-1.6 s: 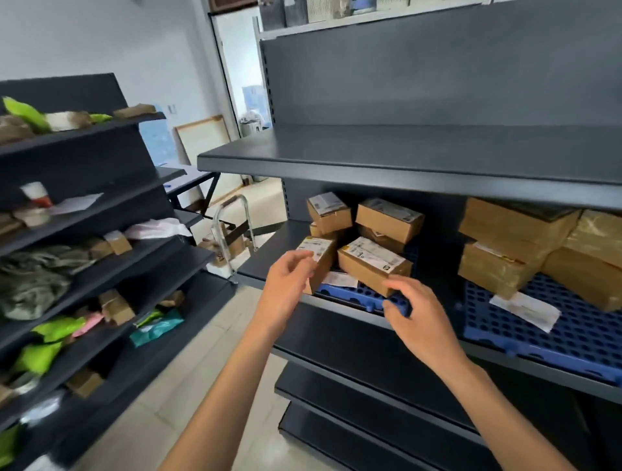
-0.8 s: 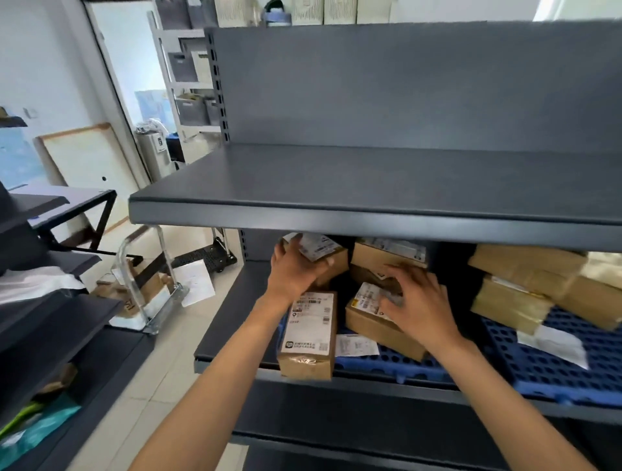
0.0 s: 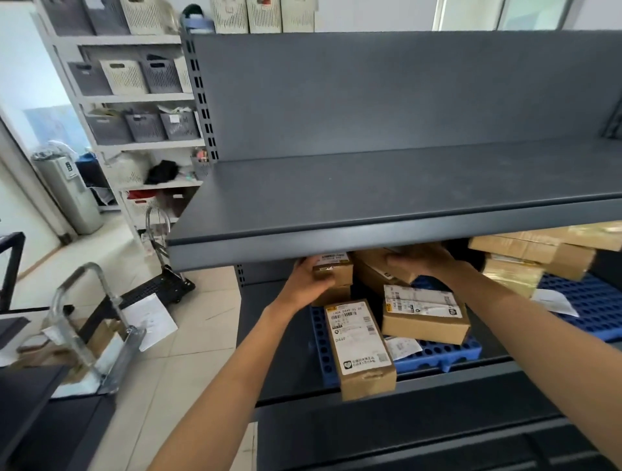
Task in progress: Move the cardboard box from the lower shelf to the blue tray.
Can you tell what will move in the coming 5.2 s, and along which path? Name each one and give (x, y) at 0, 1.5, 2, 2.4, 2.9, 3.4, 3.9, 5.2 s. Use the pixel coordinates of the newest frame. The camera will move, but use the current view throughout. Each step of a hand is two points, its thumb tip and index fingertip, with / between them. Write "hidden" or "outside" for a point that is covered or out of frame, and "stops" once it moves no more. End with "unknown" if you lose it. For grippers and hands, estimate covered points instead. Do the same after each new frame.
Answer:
small cardboard box with white label: (359, 347) (357, 337) (370, 306) (452, 260) (450, 270) (417, 258) (418, 262) (403, 270)
small cardboard box with white label: (424, 314) (415, 314) (449, 295) (449, 313) (468, 310) (421, 290) (419, 286) (409, 288)
left hand: (336, 280)/(330, 255) (410, 361)/(366, 304) (439, 337)/(394, 293) (505, 270)/(462, 233) (479, 271)/(451, 241) (359, 265)/(318, 247) (354, 277)/(326, 253) (373, 285)/(360, 261)
right hand: (385, 260)/(399, 245) (421, 319)/(405, 275) (461, 304)/(446, 258) (438, 287)/(433, 282) (489, 265)/(469, 252) (423, 270)/(425, 256) (423, 287)/(435, 237) (417, 289)/(414, 247)

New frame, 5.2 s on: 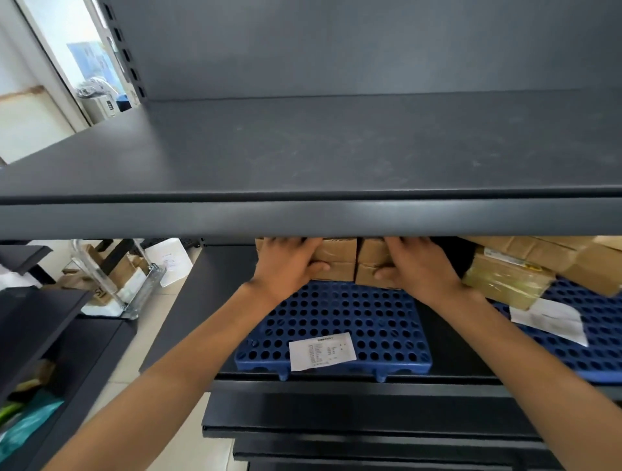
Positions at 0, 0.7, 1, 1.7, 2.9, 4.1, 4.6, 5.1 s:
small cardboard box with white label: (374, 252) (373, 241) (375, 240) (374, 241) (390, 245) (387, 237) stops
small cardboard box with white label: (372, 275) (374, 269) (375, 268) (376, 269) (387, 270) (380, 267) stops
small cardboard box with white label: (282, 250) (279, 240) (282, 235) (290, 240) (279, 240) stops
small cardboard box with white label: hidden hidden hidden (297, 268) (284, 269) stops
small cardboard box with white label: (336, 250) (338, 243) (340, 241) (333, 240) (325, 238) stops
large taped cardboard box: (530, 250) (530, 250) (530, 250) (530, 250) (530, 250) (534, 246) (536, 236) (566, 241)
left hand: (324, 267)/(314, 237) (323, 272)/(325, 221) (326, 267)/(331, 215) (300, 269)/(306, 218) (412, 262)/(412, 208) (531, 267)/(486, 211) (553, 262)/(482, 210) (555, 239)/(493, 222)
right hand: (378, 279)/(382, 228) (375, 271)/(367, 217) (370, 270)/(366, 213) (375, 262)/(364, 216) (445, 267)/(445, 216) (576, 264)/(614, 204) (553, 269)/(572, 209) outside

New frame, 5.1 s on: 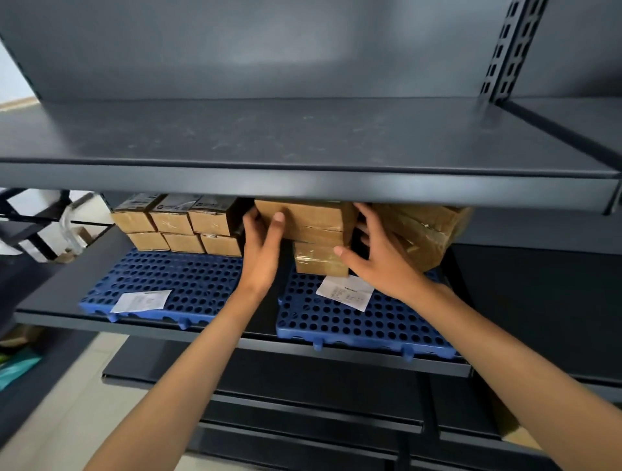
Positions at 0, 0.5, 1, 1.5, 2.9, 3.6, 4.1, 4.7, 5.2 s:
large taped cardboard box: (306, 220) (301, 229) (333, 224) (317, 217) (336, 216) (339, 215) (339, 215) (338, 217) (335, 223)
large taped cardboard box: (320, 258) (320, 258) (320, 258) (323, 256) (340, 249) stops
large taped cardboard box: (428, 221) (428, 221) (428, 221) (419, 220) (399, 221) (403, 220) (403, 220) (401, 221) (398, 226)
large taped cardboard box: (420, 250) (420, 250) (420, 250) (420, 250) (394, 255) stops
left hand: (284, 216)/(267, 204) (260, 212)/(258, 205) (299, 206)/(301, 198) (315, 236)/(298, 215) (334, 235)/(317, 214) (342, 252)/(299, 219) (348, 290)/(320, 252) (344, 234)/(300, 210) (331, 260)/(317, 239)
right hand: (333, 248)/(354, 198) (351, 231)/(359, 202) (354, 216)/(361, 222) (460, 215)/(472, 208) (413, 228)/(421, 217) (409, 256)/(439, 219) (390, 309)/(425, 260) (399, 245)/(424, 224) (415, 275)/(421, 248)

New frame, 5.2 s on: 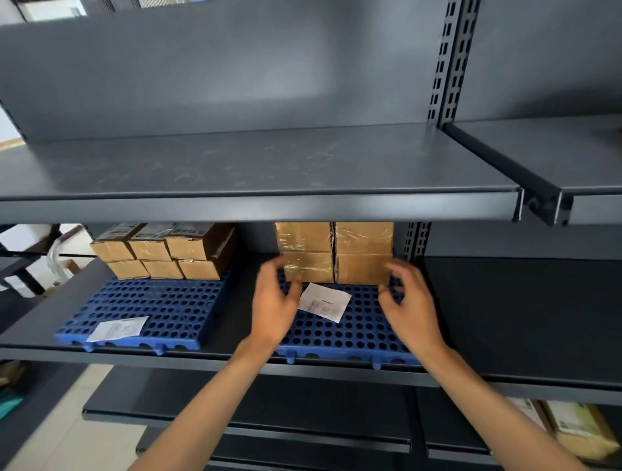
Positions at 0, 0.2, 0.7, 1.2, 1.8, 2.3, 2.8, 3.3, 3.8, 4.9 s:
small cardboard box with white label: (196, 241) (196, 241) (196, 241) (196, 241) (196, 241) (194, 249) (198, 250) (196, 256) (207, 253) (198, 244)
small cardboard box with white label: (154, 243) (154, 243) (154, 243) (154, 243) (154, 243) (156, 248) (160, 251) (157, 255) (166, 252) (158, 244)
small cardboard box with white label: (163, 269) (163, 269) (163, 269) (163, 269) (163, 269) (165, 270) (172, 271) (173, 272) (180, 272) (169, 268)
white paper slip: (325, 302) (325, 300) (342, 322) stops
left hand: (301, 278)/(287, 258) (333, 319)/(333, 300) (344, 349)/(347, 331) (213, 306)/(207, 291) (108, 312)/(110, 292) (145, 259)/(145, 228) (153, 259)/(149, 237) (152, 262)/(146, 246) (153, 262)/(149, 241) (186, 261)/(177, 209)
right hand: (380, 287)/(383, 262) (339, 320)/(330, 297) (356, 342)/(346, 333) (238, 341)/(229, 323) (120, 307)/(118, 290) (171, 261)/(177, 226) (178, 260)/(179, 236) (185, 257)/(177, 261) (190, 259)/(194, 248) (192, 275)/(186, 223)

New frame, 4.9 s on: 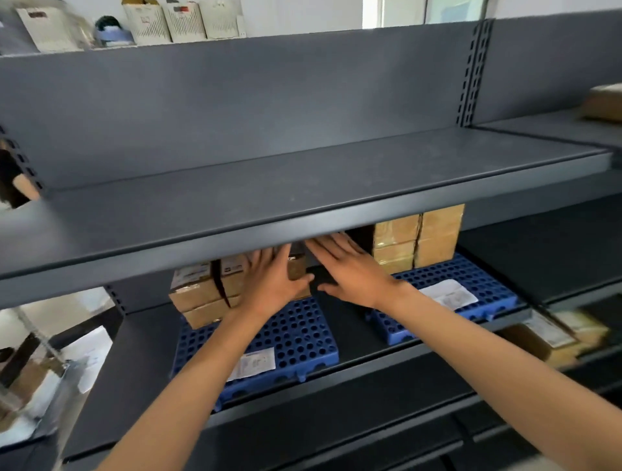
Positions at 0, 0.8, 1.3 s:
left hand: (311, 275)/(289, 228) (403, 246)/(365, 227) (410, 248)/(379, 231)
right hand: (321, 287)/(310, 237) (447, 228)/(450, 213) (442, 234)/(444, 220)

